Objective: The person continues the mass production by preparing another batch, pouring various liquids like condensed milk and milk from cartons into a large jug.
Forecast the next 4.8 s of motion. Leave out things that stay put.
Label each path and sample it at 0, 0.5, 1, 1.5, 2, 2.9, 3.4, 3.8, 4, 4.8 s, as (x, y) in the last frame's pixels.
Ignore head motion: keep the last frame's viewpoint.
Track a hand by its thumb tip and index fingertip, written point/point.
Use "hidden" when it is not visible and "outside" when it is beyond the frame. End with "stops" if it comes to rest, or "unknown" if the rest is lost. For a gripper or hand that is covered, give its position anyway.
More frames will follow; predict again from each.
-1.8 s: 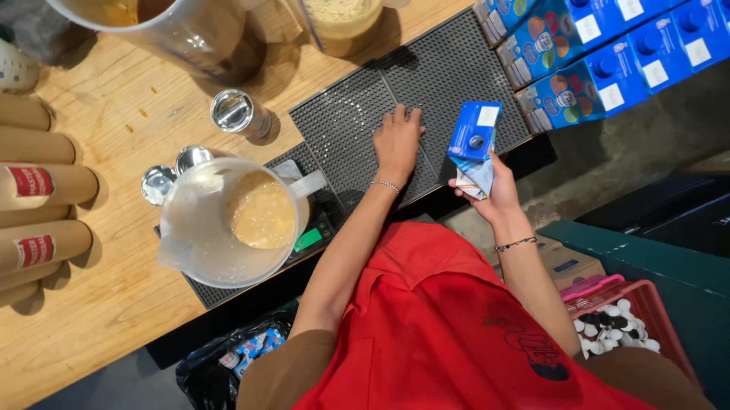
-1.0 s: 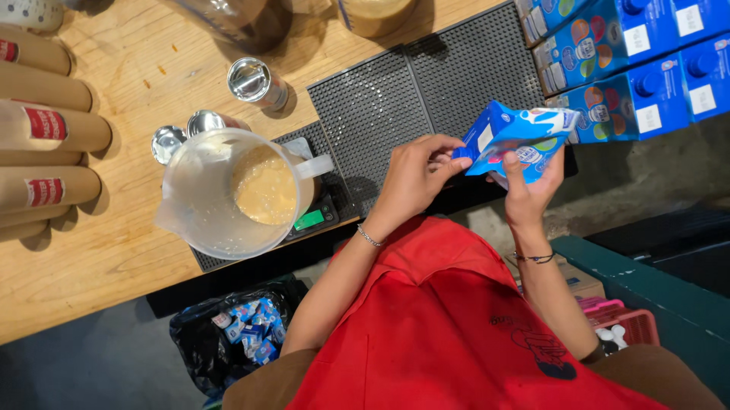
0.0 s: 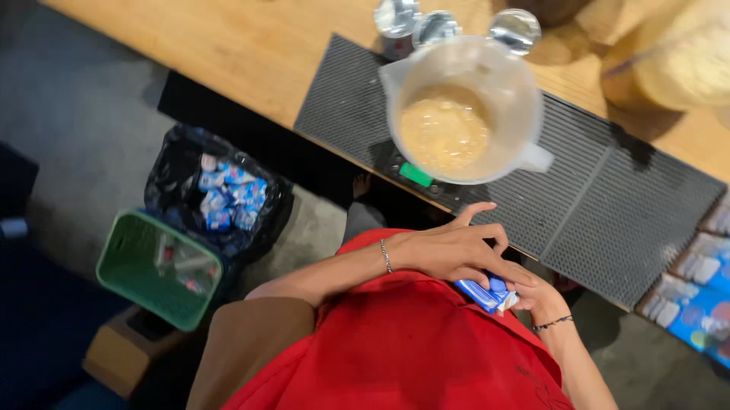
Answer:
crumpled blue milk carton: (488, 294) (315, 194) (164, 200) hidden hidden hidden hidden hidden hidden hidden
blue Frisian Flag milk carton: (688, 313) (688, 313) (688, 313) (688, 313) (688, 313) (507, 253) (489, 303) (448, 309) (472, 295) (540, 284)
small blue screw cap: outside outside outside outside outside hidden hidden hidden (483, 243) (505, 154)
left hand: (497, 296)/(521, 288) (242, 212)/(247, 210) (220, 248)/(226, 247) (257, 172)/(262, 194) (415, 240)/(422, 237) (556, 296)/(584, 245) (464, 278)/(550, 292) (383, 262)/(459, 304) (391, 277)/(497, 247) (420, 290)/(511, 152)
right hand: (489, 270)/(478, 277) (318, 190)/(320, 201) (222, 198)/(236, 196) (350, 199)/(359, 188) (597, 287)/(593, 283) (584, 276)/(594, 279) (512, 309)/(550, 292) (455, 338)/(462, 297) (500, 308)/(468, 265) (551, 202)/(537, 168)

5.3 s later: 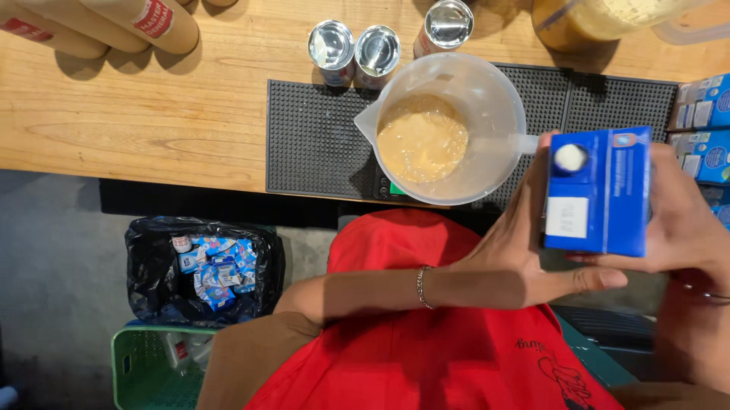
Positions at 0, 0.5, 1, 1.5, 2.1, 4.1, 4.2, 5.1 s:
blue Frisian Flag milk carton: (597, 191) (595, 168) (583, 136) (494, 67) (507, 81) (506, 112) (502, 101) (515, 103)
left hand: (609, 294)/(540, 144) (634, 298)/(661, 294) (547, 182)/(579, 106) (478, 112)/(449, 17) (521, 114)/(464, 61) (513, 123)/(440, 116) (511, 126)/(439, 110) (526, 125)/(450, 114)
right hand: (579, 262)/(575, 179) (621, 251)/(615, 130) (637, 100)/(588, 33) (595, 54)/(547, 51) (575, 75)/(591, 78) unknown

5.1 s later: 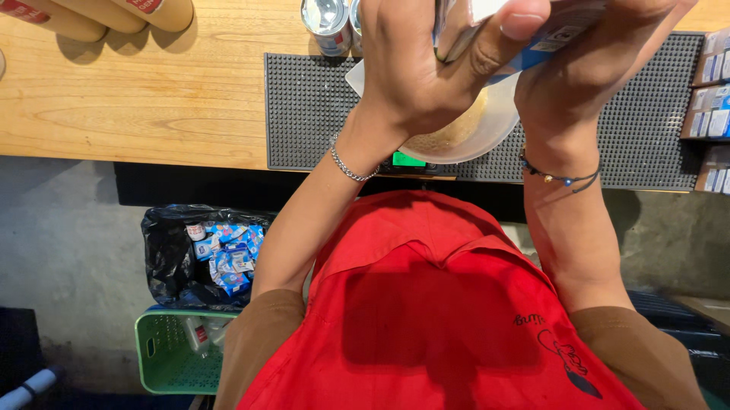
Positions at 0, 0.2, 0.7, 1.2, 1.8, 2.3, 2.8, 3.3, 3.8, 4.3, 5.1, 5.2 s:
blue Frisian Flag milk carton: (519, 34) (519, 34) (516, 29) (546, 14) (544, 9) outside outside (534, 3) (516, 11) (518, 7) outside (610, 3)
left hand: (523, 26)/(443, 37) (523, 25)/(442, 35) (529, 42)/(454, 33) (556, 14)/outside outside (553, 53)/outside (482, 2)/(447, 14) (511, 53)/(473, 61) (526, 39)/(447, 61) (541, 34)/(455, 35) (609, 40)/outside (620, 165)/(659, 153)
right hand: outside outside/(632, 8) (628, 11)/outside outside outside (667, 9)/outside outside (462, 52)/outside (494, 17)/(569, 20) outside/(567, 40) outside/(583, 4) outside/(586, 28)

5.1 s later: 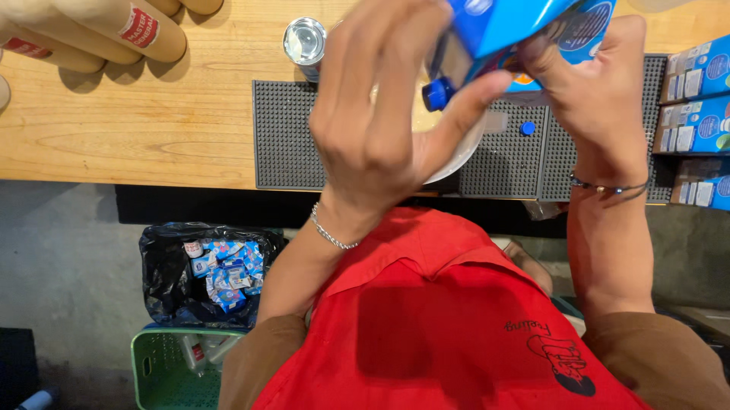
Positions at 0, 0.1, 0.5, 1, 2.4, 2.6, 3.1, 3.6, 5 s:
blue Frisian Flag milk carton: (519, 43) (532, 46) (678, 78) (595, 155) (387, 236) (324, 233) (177, 315) hidden hidden
blue Frisian Flag milk carton: (701, 186) (701, 186) (701, 186) (701, 186) hidden hidden hidden hidden (658, 142)
small blue screw cap: (527, 129) (527, 129) (527, 129) (597, 121) hidden hidden hidden hidden hidden
left hand: (507, 88)/(440, 18) (536, 192)/(552, 184) (549, 173)/(547, 159) (596, 137)/(610, 116) (380, 259)/(372, 237) (284, 261)/(285, 258) (233, 338)/(246, 343) (209, 279)/(236, 298) (564, 236)/(557, 232)
right hand: (521, 37)/(522, 43) (563, 31)/(528, 62) (646, 113)/(576, 105) (608, 164)/(554, 173) (420, 225)/(416, 226) (327, 235)/(329, 236) (217, 303)/(229, 285) (305, 233)/(309, 225) (721, 140)/outside

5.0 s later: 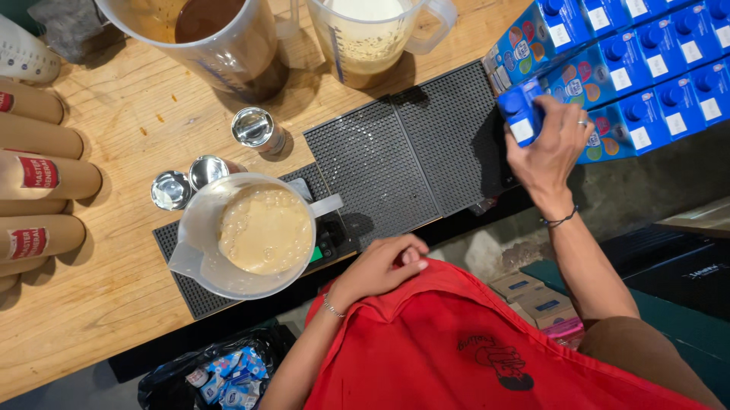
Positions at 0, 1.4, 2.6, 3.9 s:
blue Frisian Flag milk carton: (525, 114) (366, 346) (379, 308) (312, 231)
small blue screw cap: (510, 104) hidden (381, 179) hidden
left hand: (427, 267)/(426, 262) (340, 354)/(433, 314) (396, 386)/(367, 262) (372, 279)/(377, 293)
right hand: (513, 131)/(540, 107) (423, 369)/(402, 342) (422, 224)/(389, 169) (398, 246)/(336, 184)

